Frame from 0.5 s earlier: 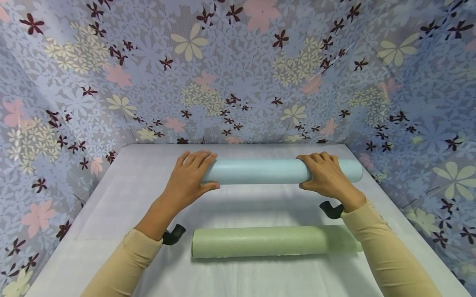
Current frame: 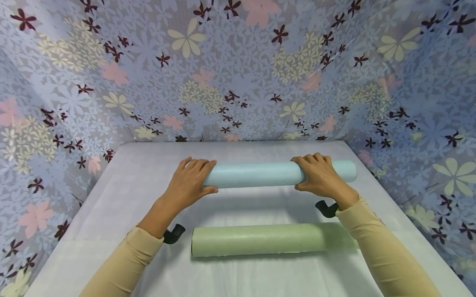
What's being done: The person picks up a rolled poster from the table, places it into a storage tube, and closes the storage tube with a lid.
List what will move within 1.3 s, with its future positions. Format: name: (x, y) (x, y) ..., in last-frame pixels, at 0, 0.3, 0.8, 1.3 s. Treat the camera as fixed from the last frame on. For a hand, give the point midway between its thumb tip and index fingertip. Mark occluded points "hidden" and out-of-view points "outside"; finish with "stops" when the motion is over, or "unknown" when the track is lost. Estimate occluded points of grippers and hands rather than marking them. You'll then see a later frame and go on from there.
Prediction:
light blue rolled poster: (272, 174) (269, 181) (268, 191) (267, 197)
left hand: (223, 176) (222, 182) (223, 192) (223, 196)
right hand: (299, 173) (295, 180) (293, 190) (292, 196)

